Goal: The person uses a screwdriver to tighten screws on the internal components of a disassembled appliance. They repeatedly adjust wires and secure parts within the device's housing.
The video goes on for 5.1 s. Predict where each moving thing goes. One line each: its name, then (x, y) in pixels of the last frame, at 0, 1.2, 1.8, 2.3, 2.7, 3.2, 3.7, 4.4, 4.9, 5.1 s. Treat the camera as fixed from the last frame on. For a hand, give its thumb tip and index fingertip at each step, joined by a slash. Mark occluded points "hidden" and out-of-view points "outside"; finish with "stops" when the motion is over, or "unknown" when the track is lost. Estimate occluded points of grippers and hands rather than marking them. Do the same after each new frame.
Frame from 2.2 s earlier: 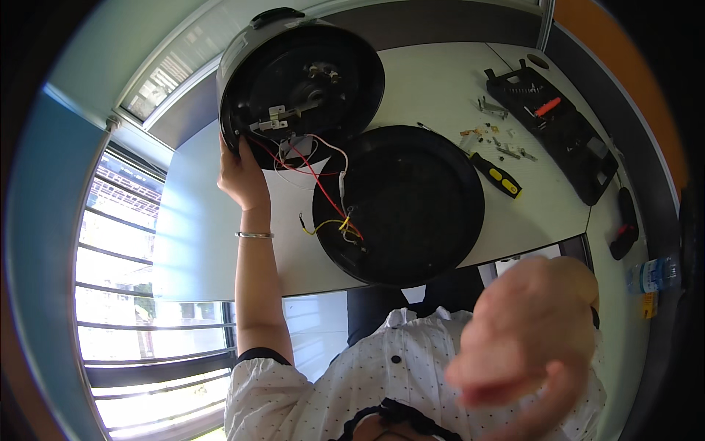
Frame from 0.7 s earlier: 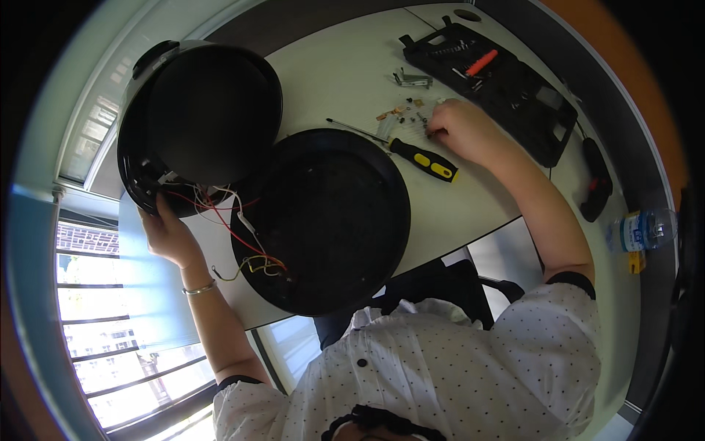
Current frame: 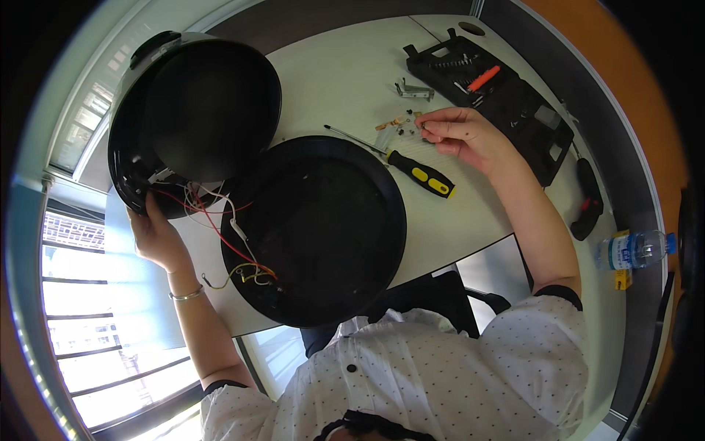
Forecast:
gray rice cooker body: (194, 121) (195, 119) (196, 121) (194, 120) (191, 119) (181, 117) (177, 121) (176, 122) (174, 122) (170, 125)
small metal screw: (419, 123) (399, 153) (413, 176) (394, 193) (326, 166) (217, 99) (214, 89) stops
right hand: (428, 126)/(416, 122) (406, 157)/(402, 155) (418, 184)/(416, 175) (400, 198)/(398, 189) (339, 174)/(327, 166) (219, 108)/(221, 98) (215, 95)/(220, 85) (214, 93)/(224, 83) stops

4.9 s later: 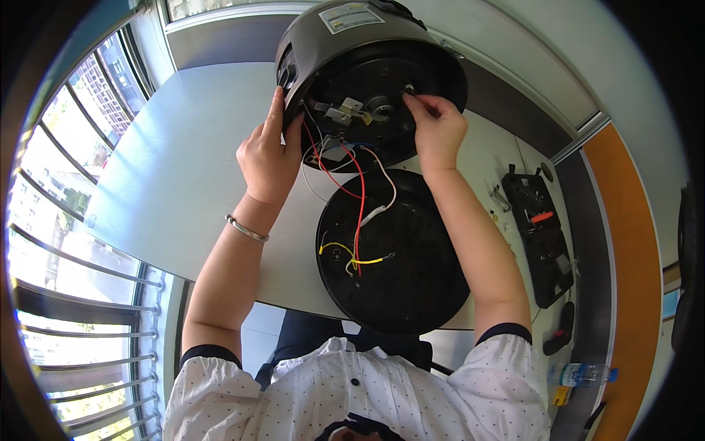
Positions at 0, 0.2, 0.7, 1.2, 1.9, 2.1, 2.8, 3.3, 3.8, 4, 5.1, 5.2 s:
small metal screw: (409, 93) (408, 93) (408, 94) (410, 93) (407, 93) (407, 94) (406, 94) (405, 94) (406, 95) (408, 104) (411, 203) (413, 207)
right hand: (408, 97)/(415, 100) (407, 97)/(414, 99) (407, 97)/(412, 99) (408, 96)/(412, 100) (405, 97)/(403, 99) (405, 98)/(403, 99) (403, 97)/(405, 99) (403, 97)/(404, 98) (403, 99)/(403, 100) (406, 109)/(406, 110) (412, 206)/(403, 216) (416, 212)/(407, 220)

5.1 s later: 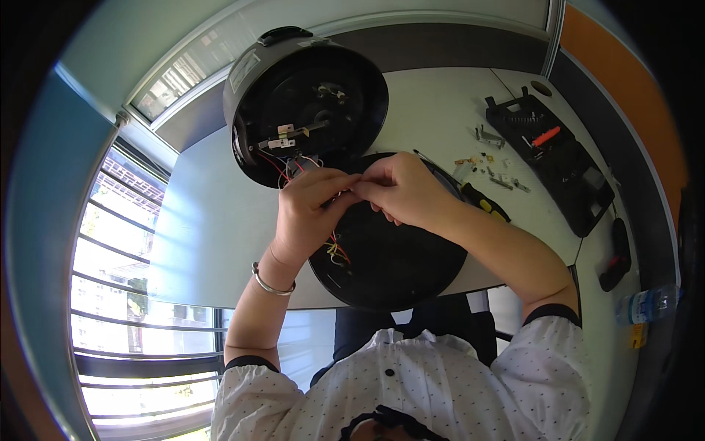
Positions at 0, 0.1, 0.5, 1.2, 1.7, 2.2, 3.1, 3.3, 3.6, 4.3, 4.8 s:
black and yellow screwdriver: (471, 194) (471, 194) (471, 194) (472, 194) (476, 194) (480, 194) (483, 192) (482, 191) (481, 192) (482, 183) (445, 170)
small metal screw: (357, 185) (359, 188) (375, 204) (298, 139) (309, 110) (317, 98) hidden hidden hidden hidden hidden
left hand: (353, 195)/(354, 178) (356, 198)/(357, 181) (367, 205)/(370, 193) (294, 148)/(293, 136) (302, 118)/(303, 110) (314, 105)/(315, 98) (314, 112)/(316, 105) (313, 111)/(313, 105) (316, 106)/(318, 102) stops
right hand: (355, 188)/(358, 199) (360, 192)/(362, 201) (385, 215)/(382, 215) (487, 216)/(490, 197) (481, 213)/(486, 195) (486, 213)/(489, 196) (488, 212)/(493, 192) (489, 212)/(493, 191) (488, 212)/(492, 192) (489, 206)/(493, 184) (455, 194)/(460, 167)

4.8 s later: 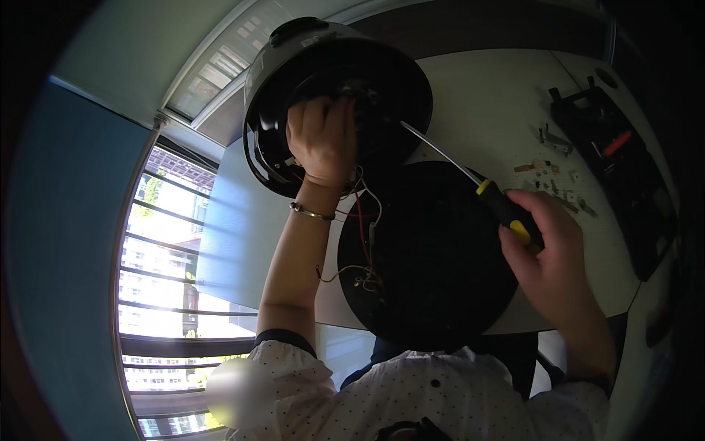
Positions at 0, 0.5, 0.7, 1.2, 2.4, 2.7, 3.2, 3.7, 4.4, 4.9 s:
black and yellow screwdriver: (496, 198) (452, 166) (443, 163) (439, 160) (436, 160) (433, 162) (429, 169) (434, 169) (431, 166) (425, 167)
right hand: (507, 228)/(515, 195) (463, 194)/(468, 168) (455, 189)/(460, 164) (454, 186)/(456, 158) (447, 187)/(451, 161) (446, 192)/(448, 160) (437, 194)/(443, 168) (442, 192)/(447, 170) (442, 192)/(445, 169) (434, 183)/(431, 178)

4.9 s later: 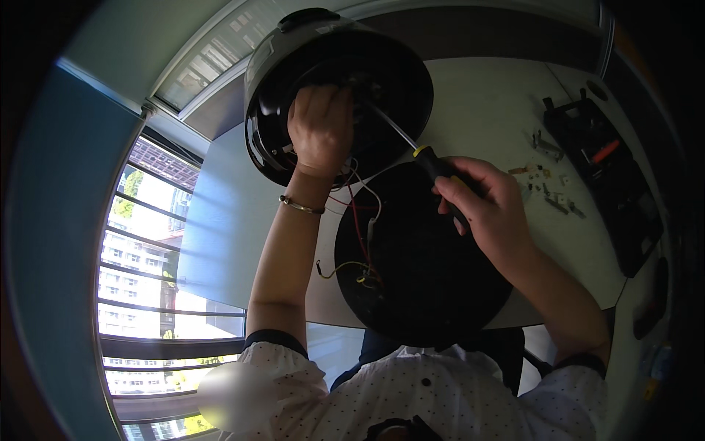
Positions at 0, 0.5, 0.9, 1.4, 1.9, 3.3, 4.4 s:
black and yellow screwdriver: (431, 164) (418, 162) (427, 171) (465, 190) (471, 195) (442, 221) (449, 214)
left hand: (347, 97)/(347, 91) (335, 99)/(337, 87) (323, 93)/(318, 87) (320, 109)/(317, 103) (335, 114)/(334, 106) (431, 243)/(432, 232) (338, 104)/(339, 98)
right hand: (440, 180)/(435, 175) (425, 182)/(420, 180) (432, 189)/(428, 192) (469, 208)/(465, 190) (471, 212)/(468, 195) (446, 237)/(437, 242) (451, 236)/(447, 234)

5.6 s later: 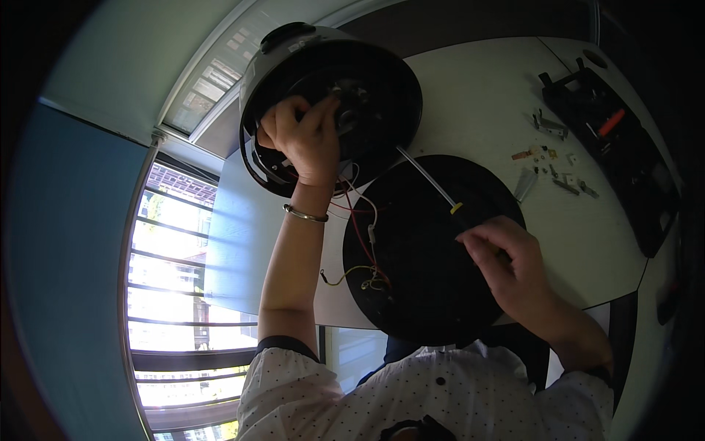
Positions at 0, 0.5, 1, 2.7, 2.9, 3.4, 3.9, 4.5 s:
black and yellow screwdriver: (465, 219) (465, 221) (458, 206) (411, 165) stops
right hand: (469, 245)/(465, 242) (469, 247)/(466, 243) (461, 239)/(457, 229) (413, 188)/(406, 184) (418, 191)/(414, 186) (420, 188)/(415, 183) (417, 189)/(414, 183) (417, 193)/(416, 186)

